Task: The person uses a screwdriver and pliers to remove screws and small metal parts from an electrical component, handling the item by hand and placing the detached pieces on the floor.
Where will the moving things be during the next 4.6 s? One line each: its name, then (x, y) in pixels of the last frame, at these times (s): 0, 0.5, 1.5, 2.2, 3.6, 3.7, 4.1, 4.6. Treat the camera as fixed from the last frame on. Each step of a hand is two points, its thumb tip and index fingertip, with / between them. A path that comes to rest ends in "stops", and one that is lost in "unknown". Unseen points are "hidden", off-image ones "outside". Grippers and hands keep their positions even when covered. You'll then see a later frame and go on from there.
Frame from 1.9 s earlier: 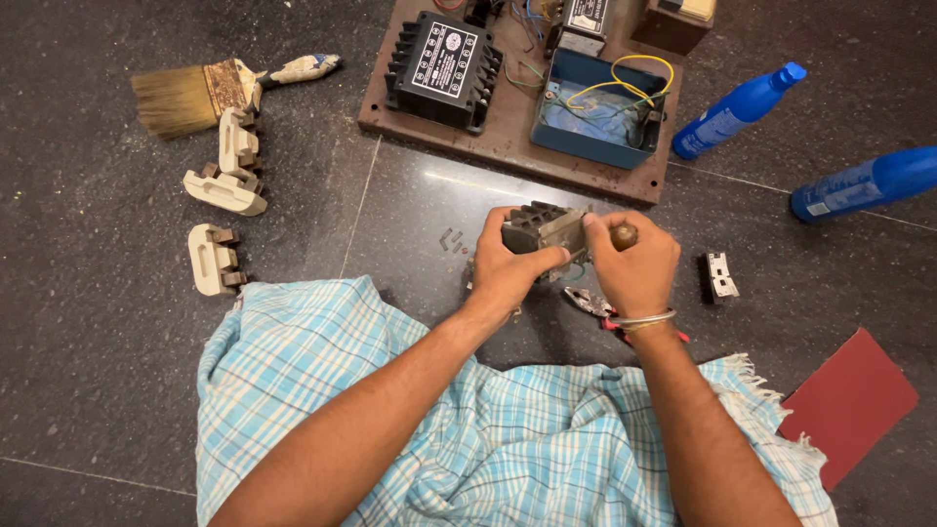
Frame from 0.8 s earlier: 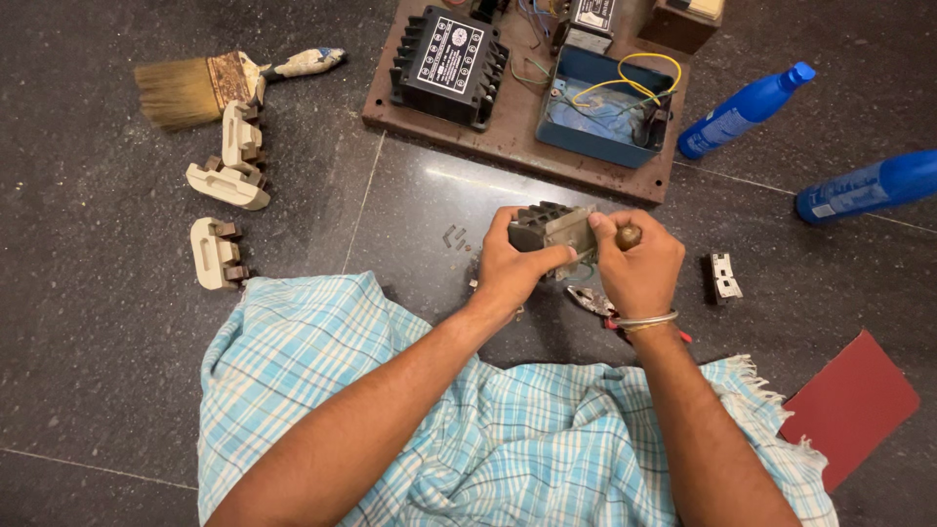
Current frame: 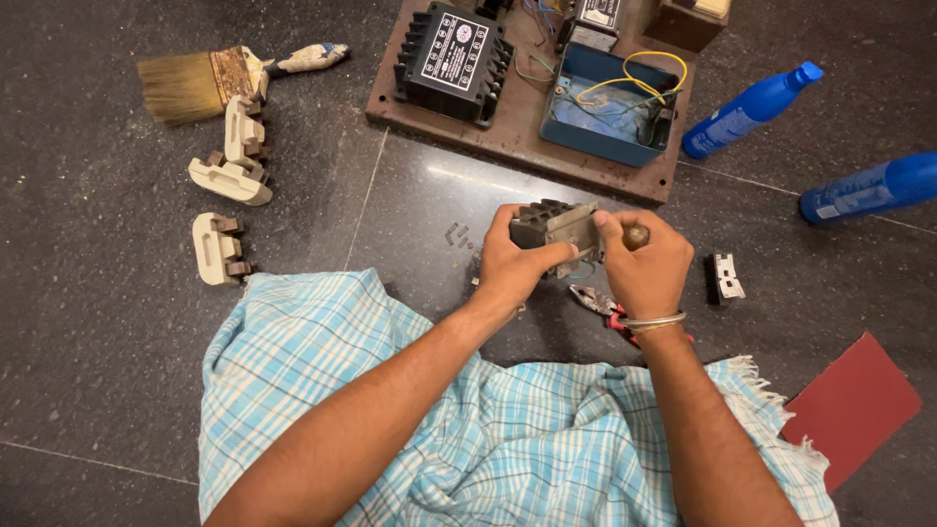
screwdriver with amber handle: (632, 242) (628, 239) (609, 263) (598, 268) (684, 319) (685, 319) (682, 310) (690, 305)
left hand: (570, 247)/(539, 214) (570, 246)/(540, 214) (572, 249)/(533, 203) (566, 242)/(524, 201) (561, 243)/(526, 207) (563, 241)/(527, 204) (567, 243)/(533, 208) (568, 244)/(534, 209)
right hand: (602, 215)/(612, 222) (606, 216)/(610, 211) (602, 222)/(599, 224) (597, 218)/(587, 227) (682, 266)/(680, 272) (684, 268)/(684, 273) (680, 257)/(680, 262) (679, 255)/(686, 265)

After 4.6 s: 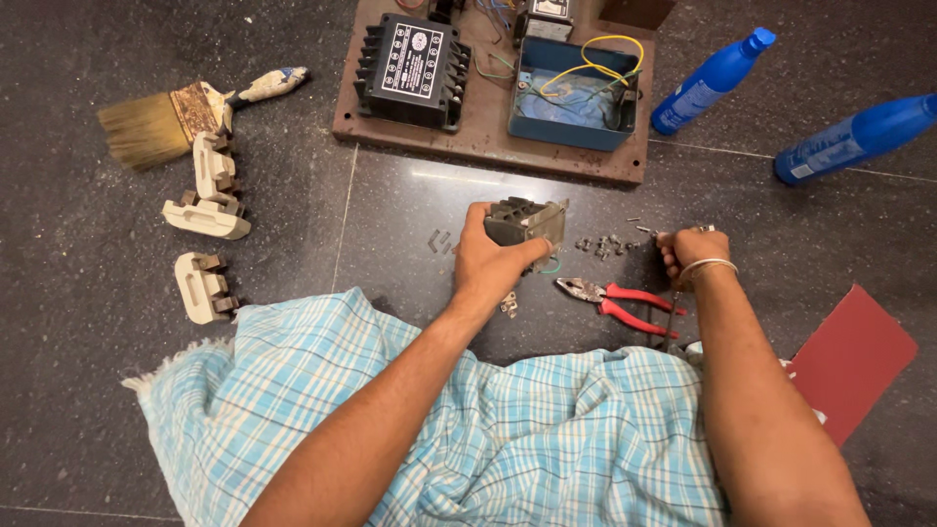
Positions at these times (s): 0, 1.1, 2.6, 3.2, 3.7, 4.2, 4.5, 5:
black and grey electrical contactor block: (526, 224) (513, 222) (493, 203) (475, 207) (481, 201) (480, 198) (481, 194) (485, 189)
screwdriver with amber handle: (678, 287) (624, 224) (620, 234) (573, 230) (569, 226) (546, 216) (542, 229) (541, 254)
left hand: (544, 244)/(508, 214) (527, 233)/(503, 214) (514, 220)/(471, 191) (492, 217)/(453, 211) (497, 210)/(461, 203) (494, 205)/(457, 200) (490, 203)/(457, 198) (491, 199)/(461, 192)
right hand: (661, 239)/(669, 248) (751, 203)/(693, 209) (714, 181)/(687, 200) (715, 152)/(665, 189) (686, 132)/(662, 183) (586, 193)/(612, 162) (574, 239)/(571, 187) (579, 247)/(567, 199)

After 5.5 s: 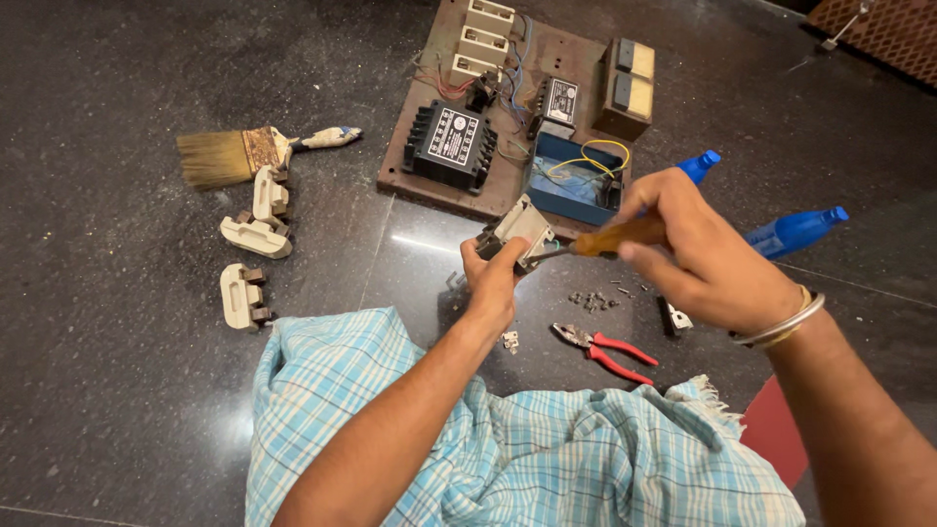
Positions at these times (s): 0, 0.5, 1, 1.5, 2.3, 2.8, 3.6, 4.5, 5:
screwdriver with amber handle: (600, 242) (604, 241) (601, 234) (623, 223) (654, 209) (633, 212) (626, 216) (619, 228) (613, 235)
right hand: (613, 252)/(627, 221) (623, 246)/(626, 220) (620, 226)/(647, 194) (531, 306)/(548, 222) (635, 207)/(645, 194) (637, 210)/(722, 163) (623, 212)/(704, 169) (654, 191)/(670, 189) (654, 225)/(654, 195)

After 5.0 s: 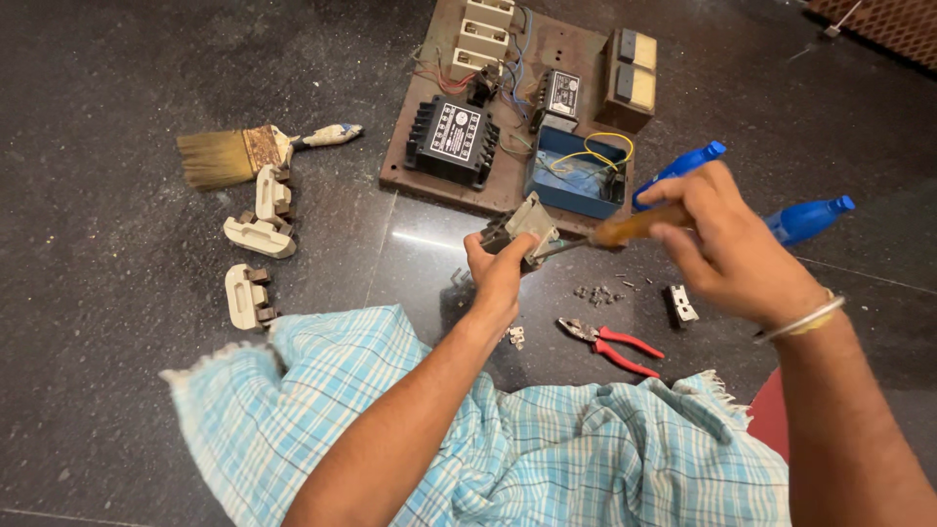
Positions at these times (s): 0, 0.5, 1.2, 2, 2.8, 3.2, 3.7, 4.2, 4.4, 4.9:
screwdriver with amber handle: (618, 231) (627, 245) (620, 236) (629, 239) (626, 241) (638, 239) (632, 243) (626, 255) (628, 261) (546, 296)
left hand: (531, 237)/(499, 231) (535, 239)/(503, 232) (533, 236)/(501, 229) (534, 235)/(502, 229) (534, 236)/(501, 227) (535, 238)/(502, 231) (535, 237)/(501, 229) (525, 237)/(490, 230) (515, 229)/(480, 226) (531, 233)/(493, 232)
right hand: (659, 221)/(659, 190) (645, 256)/(662, 208) (655, 232)/(665, 198) (669, 233)/(686, 207) (672, 232)/(689, 198) (660, 243)/(692, 196) (658, 265)/(678, 208) (664, 281)/(654, 273) (649, 295)/(658, 275) (551, 303)/(560, 294)

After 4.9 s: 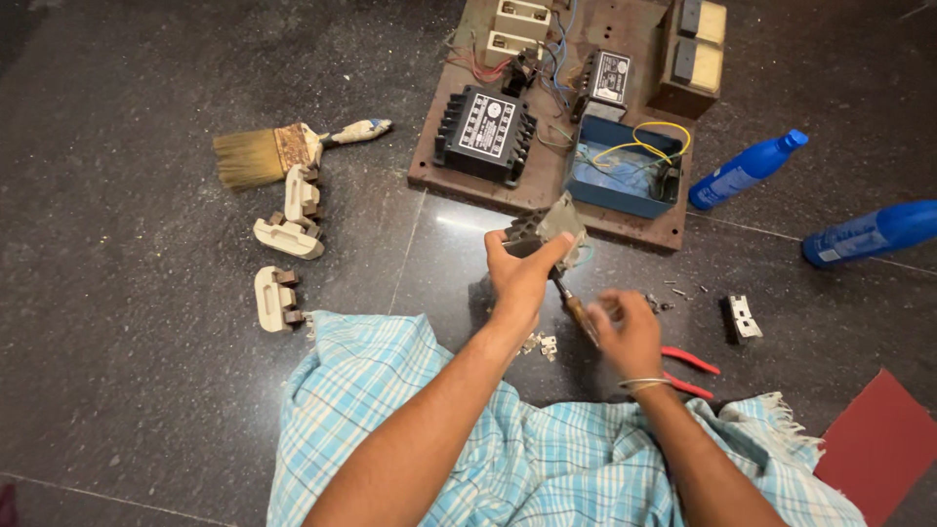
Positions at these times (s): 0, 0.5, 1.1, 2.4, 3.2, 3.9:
black and grey electrical contactor block: (546, 233) (572, 252) (575, 259) (581, 276) stops
left hand: (563, 236)/(523, 232) (591, 268)/(547, 248) (588, 266)/(553, 255) (597, 275)/(566, 266) stops
right hand: (591, 307)/(601, 297) (590, 286)/(589, 302) (601, 289)/(601, 280) (612, 292)/(612, 285) (618, 284)/(608, 283) (617, 284)/(613, 285)

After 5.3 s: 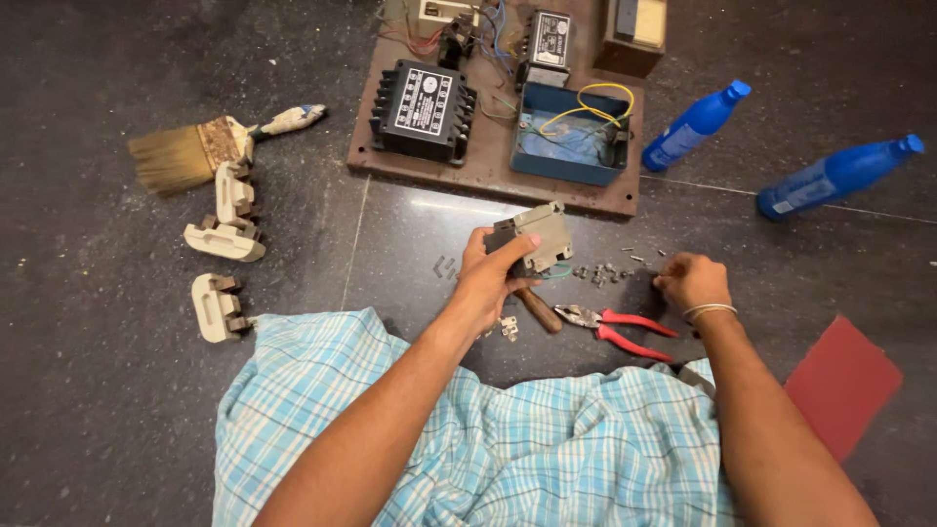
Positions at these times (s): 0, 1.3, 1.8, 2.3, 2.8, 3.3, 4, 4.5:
left hand: (528, 240)/(508, 230) (548, 262)/(508, 226) (552, 268)/(505, 222) stops
right hand: (659, 283)/(668, 276) (557, 260)/(555, 263) (562, 261)/(558, 262) (566, 258)/(559, 262) (562, 261)/(560, 258) (553, 272)/(554, 273) (548, 267)/(548, 266) (558, 260)/(556, 259)

